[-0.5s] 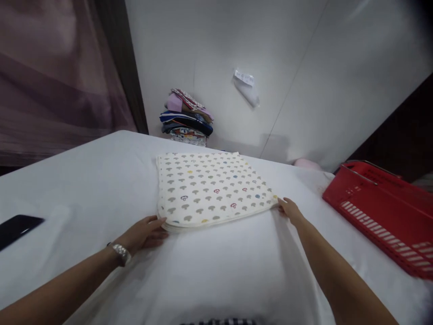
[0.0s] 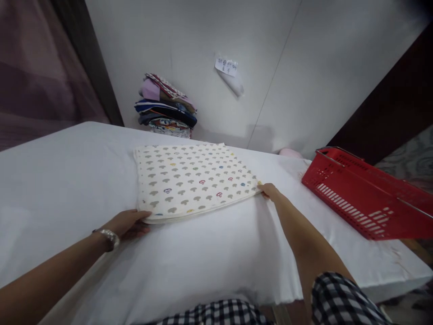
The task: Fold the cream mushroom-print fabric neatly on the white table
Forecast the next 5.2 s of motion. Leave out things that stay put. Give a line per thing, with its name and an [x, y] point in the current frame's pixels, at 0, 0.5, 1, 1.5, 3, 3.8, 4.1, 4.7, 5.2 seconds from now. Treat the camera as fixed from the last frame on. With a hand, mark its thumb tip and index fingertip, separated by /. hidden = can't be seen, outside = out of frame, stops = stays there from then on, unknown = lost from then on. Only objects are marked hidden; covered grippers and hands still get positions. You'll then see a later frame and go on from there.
cream mushroom-print fabric: [191, 180] [213, 192] [214, 195] [214, 195] [199, 184] stops
left hand: [154, 212]/[149, 215] [202, 242]/[198, 244] [166, 228]/[167, 235] [130, 182]/[133, 176] [134, 176]/[135, 176] [132, 178]/[135, 176] [133, 177]/[134, 176] [138, 180]/[141, 175] [135, 178]/[132, 181]

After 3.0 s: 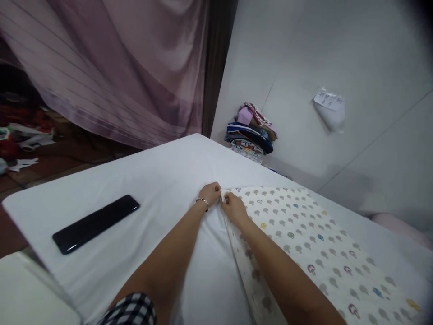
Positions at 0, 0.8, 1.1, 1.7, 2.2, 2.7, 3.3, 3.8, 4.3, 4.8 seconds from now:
cream mushroom-print fabric: [310, 255] [310, 256] [310, 257] [310, 257] [310, 258] [310, 258] [298, 251] [305, 260] [319, 281] [329, 297]
left hand: [220, 192]/[220, 192] [218, 194]/[220, 192] [219, 193]/[219, 192] [223, 198]/[225, 193] [222, 197]/[219, 199] [223, 196]/[222, 198] [220, 192]/[219, 199] [221, 191]/[220, 196] [222, 191]/[222, 197] [226, 216]/[226, 218]
right hand: [224, 203]/[224, 200] [222, 205]/[221, 202] [224, 206]/[224, 202] [230, 201]/[227, 202] [227, 202]/[224, 202] [225, 203]/[223, 199] [227, 233]/[225, 228] [250, 318]/[241, 313] outside/[259, 318] [269, 317]/[263, 323]

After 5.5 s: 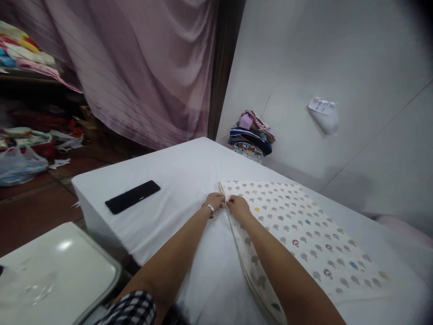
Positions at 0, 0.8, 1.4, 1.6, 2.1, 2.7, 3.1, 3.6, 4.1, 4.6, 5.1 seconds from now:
right hand: [229, 202]/[228, 204] [229, 201]/[226, 202] [226, 192]/[226, 196] [228, 193]/[228, 196] [232, 191]/[230, 194] [232, 192]/[230, 194] [232, 190]/[230, 194] [232, 191]/[230, 194] [231, 192]/[230, 193] [229, 198]/[229, 197] [237, 193]/[232, 188]

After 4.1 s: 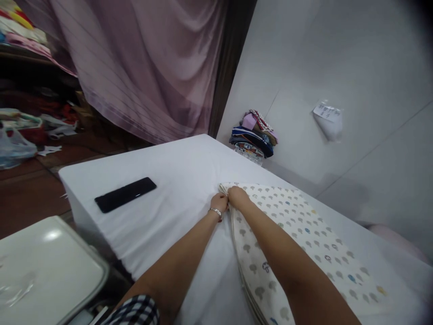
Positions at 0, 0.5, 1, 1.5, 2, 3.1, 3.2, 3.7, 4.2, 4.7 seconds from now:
cream mushroom-print fabric: [292, 245] [292, 244] [292, 244] [292, 244] [291, 244] [290, 244] [289, 244] [285, 241] [281, 239] [276, 236]
right hand: [231, 195]/[230, 195] [229, 201]/[229, 200] [237, 196]/[232, 190] [236, 196]/[231, 189] [232, 197]/[228, 196] [227, 197]/[225, 198] [227, 196]/[225, 197] [230, 197]/[226, 192] [231, 202]/[234, 187] [276, 206]/[276, 201]

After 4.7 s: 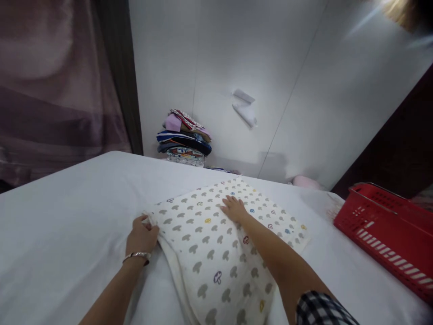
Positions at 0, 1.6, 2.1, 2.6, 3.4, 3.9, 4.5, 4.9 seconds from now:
cream mushroom-print fabric: [227, 238] [228, 241] [239, 241] [242, 244] [244, 235] stops
left hand: [155, 226]/[147, 217] [152, 225]/[145, 213] [149, 229]/[142, 217] [153, 229]/[142, 220] [144, 216]/[141, 208] [147, 212]/[154, 206] [135, 216]/[144, 210] [134, 217]/[143, 213]
right hand: [220, 207]/[221, 200] [268, 223]/[268, 214] [284, 236]/[277, 229] [174, 236]/[174, 223] [161, 225]/[156, 225] [159, 227]/[155, 221] [147, 235]/[151, 226] [147, 230]/[154, 227]

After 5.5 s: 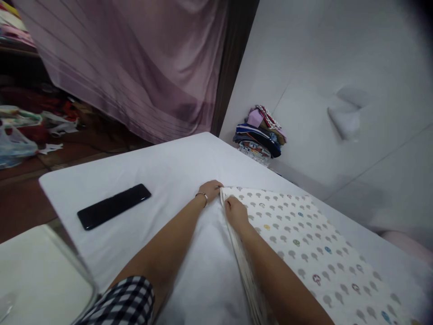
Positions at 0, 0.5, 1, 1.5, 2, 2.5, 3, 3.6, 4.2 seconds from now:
left hand: [220, 189]/[224, 189] [219, 187]/[223, 187] [219, 186]/[222, 185] [219, 186]/[222, 186] [219, 187]/[222, 187] [221, 186]/[224, 184] [221, 186]/[222, 185] [222, 194]/[223, 189] [226, 200]/[227, 204]
right hand: [228, 201]/[226, 204] [223, 204]/[225, 205] [228, 206]/[226, 205] [229, 206]/[227, 205] [230, 208]/[226, 206] [224, 211]/[226, 209] [226, 210]/[226, 210] [230, 208]/[227, 208] [233, 207]/[228, 205]

